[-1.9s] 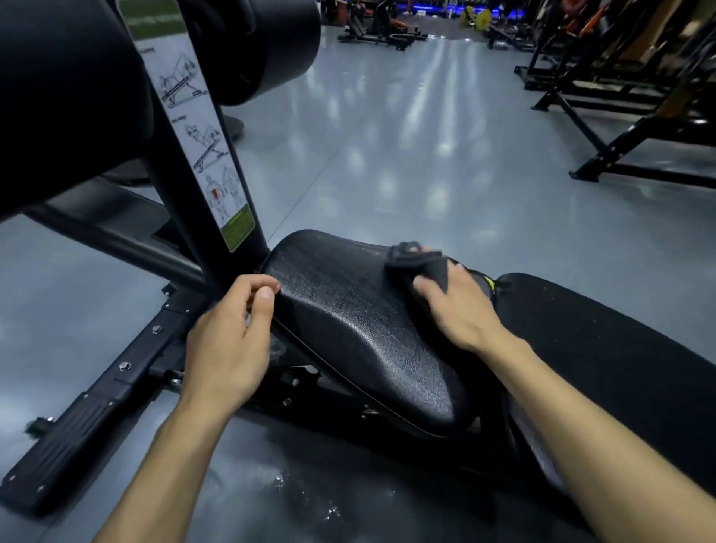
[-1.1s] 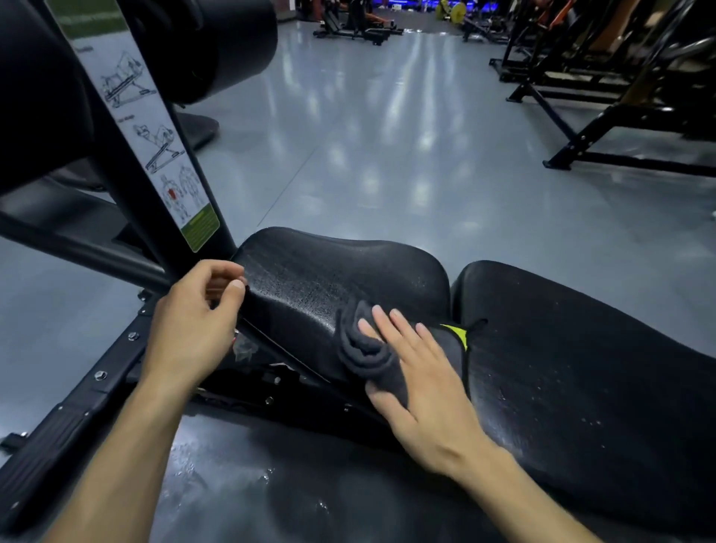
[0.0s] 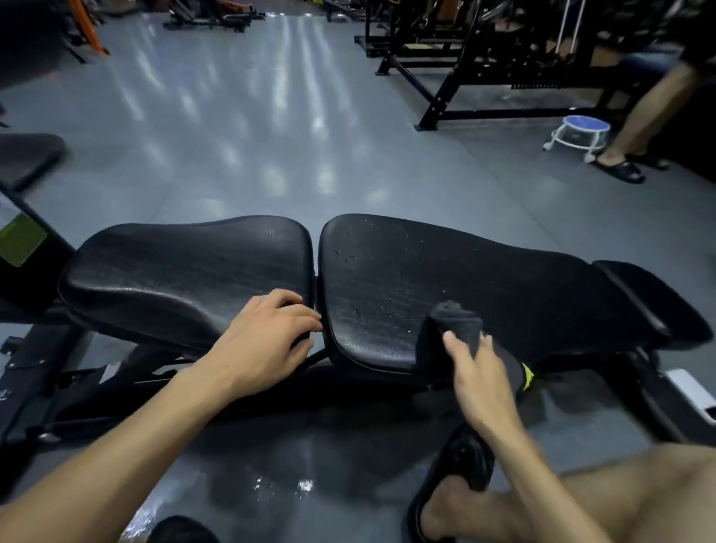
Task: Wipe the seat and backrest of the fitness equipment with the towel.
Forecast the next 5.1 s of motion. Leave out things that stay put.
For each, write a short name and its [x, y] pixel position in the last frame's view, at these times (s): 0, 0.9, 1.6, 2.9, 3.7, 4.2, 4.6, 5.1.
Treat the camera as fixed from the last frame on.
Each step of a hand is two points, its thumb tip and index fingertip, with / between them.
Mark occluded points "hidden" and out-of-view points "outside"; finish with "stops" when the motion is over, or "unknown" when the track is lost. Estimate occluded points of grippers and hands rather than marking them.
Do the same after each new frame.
dark gray towel with yellow tag: [470, 339] [399, 266] [360, 260] [343, 251] [371, 270] [413, 308] [471, 329] [499, 334]
left hand: [314, 340]/[326, 326] [307, 338]/[323, 328] [313, 333]/[325, 326] [300, 274]/[315, 272] [308, 255]/[322, 255] [347, 306]/[347, 278] [351, 304]/[353, 278] [354, 306]/[356, 281]
right hand: [447, 331]/[449, 327] [398, 237]/[401, 261] [344, 275]/[338, 239] [340, 273]/[322, 238] [359, 293]/[348, 257] [400, 335]/[388, 291] [435, 340]/[444, 301] [465, 333]/[475, 299]

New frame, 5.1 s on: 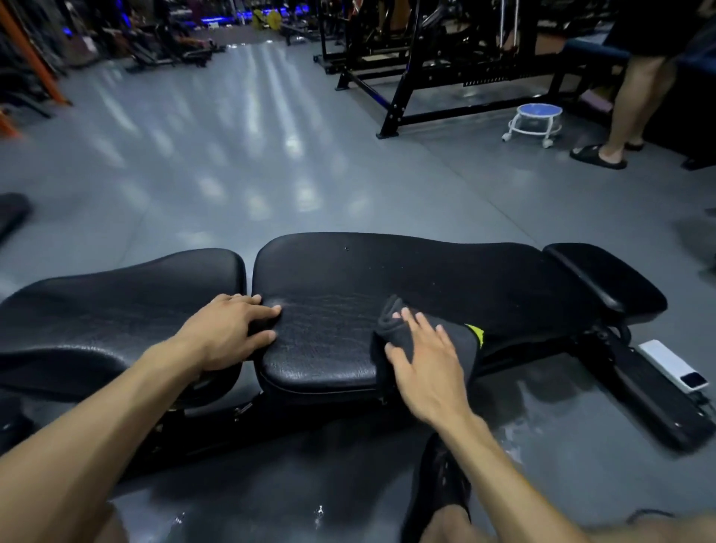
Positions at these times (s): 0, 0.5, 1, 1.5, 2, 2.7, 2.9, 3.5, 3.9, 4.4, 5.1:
dark gray towel with yellow tag: [425, 338] [430, 323] [427, 280] [376, 261] [342, 241] [272, 246] [267, 278] [312, 266] [320, 315] [404, 339] [461, 312]
left hand: [276, 331]/[281, 304] [278, 332]/[283, 305] [282, 315]/[276, 305] [277, 271]/[274, 274] [265, 262]/[263, 268] [206, 257]/[228, 239] [198, 260]/[222, 240] [196, 263]/[225, 245] [246, 265]/[275, 252] [349, 287]/[375, 285] [382, 289]/[405, 289]
right hand: [389, 342]/[402, 306] [395, 324]/[412, 291] [403, 281]/[421, 263] [365, 269]/[359, 249] [341, 243]/[334, 248] [270, 253]/[272, 271] [275, 273]/[283, 287] [316, 251]/[323, 271] [338, 309]/[352, 327] [412, 347]/[413, 347] [460, 321]/[454, 294]

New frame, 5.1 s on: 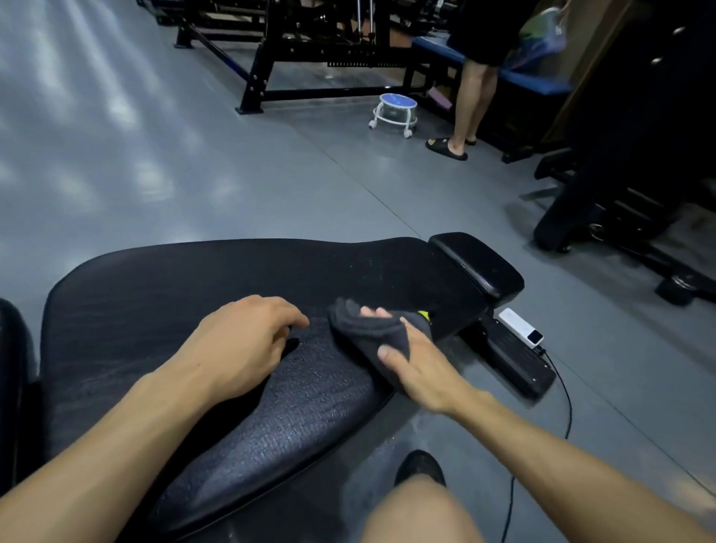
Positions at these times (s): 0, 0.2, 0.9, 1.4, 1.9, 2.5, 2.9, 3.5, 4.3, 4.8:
dark gray towel with yellow tag: [378, 334] [410, 299] [407, 297] [410, 289] [408, 278] [348, 281] [316, 249] [334, 291] [435, 321] [432, 293]
left hand: [279, 326]/[309, 319] [285, 325]/[312, 317] [316, 320]/[326, 300] [322, 320]/[336, 299] [316, 319]/[327, 302] [304, 314]/[317, 294] [272, 313]/[279, 292] [262, 408]/[261, 372] [377, 336]/[376, 316] [382, 302]/[375, 296]
right hand: [379, 347]/[367, 312] [391, 306]/[399, 292] [402, 302]/[395, 276] [401, 287]/[403, 264] [393, 277]/[393, 262] [346, 291]/[335, 264] [308, 254]/[296, 241] [335, 304]/[307, 283] [429, 348]/[414, 304] [429, 306]/[420, 275]

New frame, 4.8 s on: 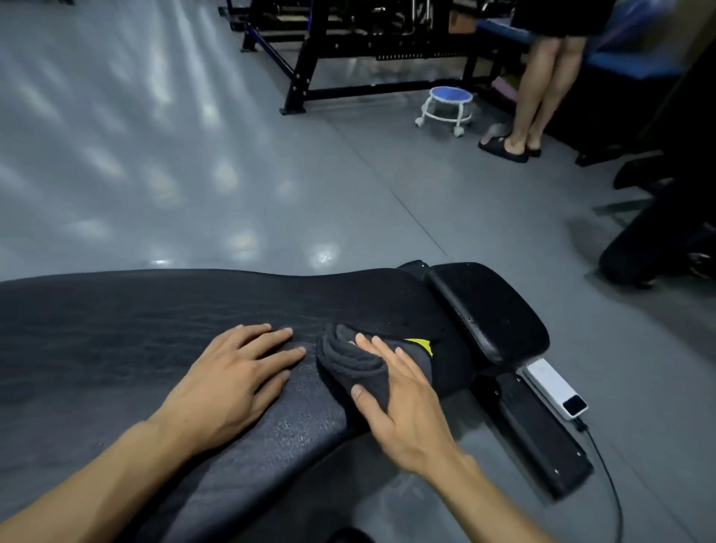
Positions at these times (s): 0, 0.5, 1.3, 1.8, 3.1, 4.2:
dark gray towel with yellow tag: [367, 364] [390, 377] [424, 313] [360, 282] [372, 371] [495, 289]
left hand: [283, 374]/[295, 357] [286, 381]/[301, 353] [283, 377]/[294, 354] [284, 373]/[295, 348] [274, 370]/[280, 351] [431, 360]/[432, 344]
right hand: [354, 384]/[359, 334] [386, 399]/[375, 351] [419, 321]/[413, 293] [360, 291]/[349, 266] [381, 392]/[358, 350] [469, 283]/[471, 268]

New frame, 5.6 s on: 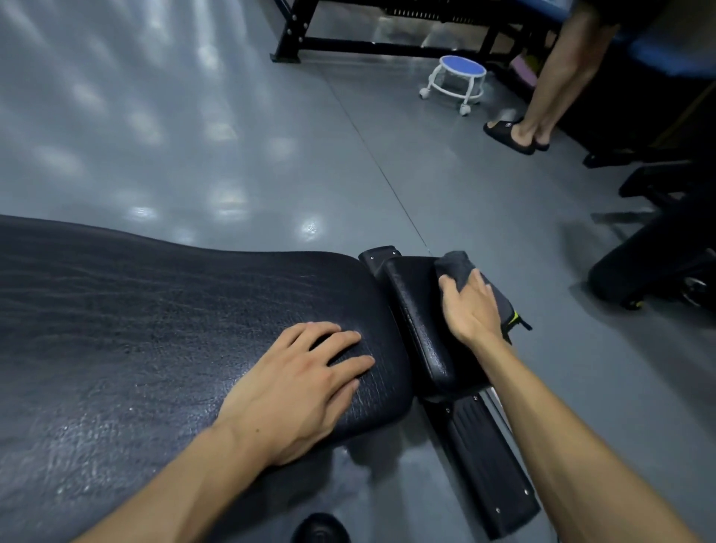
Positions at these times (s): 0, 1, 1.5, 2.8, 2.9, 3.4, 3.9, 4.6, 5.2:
dark gray towel with yellow tag: [475, 291] [474, 366] [449, 324] [498, 337] [492, 319] [422, 263] [469, 401] hidden outside
left hand: [352, 383]/[364, 359] [350, 385]/[361, 363] [349, 386]/[361, 362] [348, 387]/[360, 363] [348, 388]/[361, 364] [350, 388]/[367, 364] [341, 435]/[369, 406] unknown
right hand: [448, 279]/[461, 270] [456, 383]/[463, 334] [419, 333]/[418, 291] [488, 328]/[488, 302] [489, 302]/[484, 297] [399, 255]/[394, 254] [476, 403]/[447, 400] unknown

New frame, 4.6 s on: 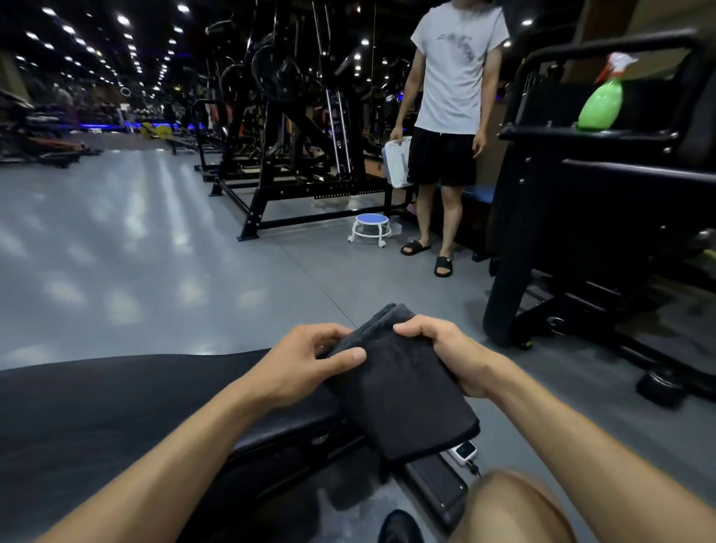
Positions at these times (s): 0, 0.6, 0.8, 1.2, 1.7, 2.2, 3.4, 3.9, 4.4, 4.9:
dark gray towel with yellow tag: [401, 386] [410, 364] [418, 357] [397, 347] [382, 350] [433, 369] [395, 377] [376, 370] [356, 374] [350, 366]
left hand: [367, 354]/[367, 346] [407, 326]/[399, 327] [395, 332]/[401, 321] [384, 335]/[384, 326] [372, 326]/[377, 330] [352, 351]/[356, 343] [338, 369]/[343, 364] [321, 362]/[327, 354] [310, 364]/[313, 356] [309, 365]/[312, 357]
right hand: [396, 331]/[371, 352] [426, 329]/[417, 322] [425, 322]/[425, 319] [408, 315]/[404, 313] [392, 332]/[379, 340] [432, 354]/[428, 363] [376, 378]/[397, 369] [351, 375]/[367, 354] [333, 380]/[338, 359] [333, 371]/[333, 350]

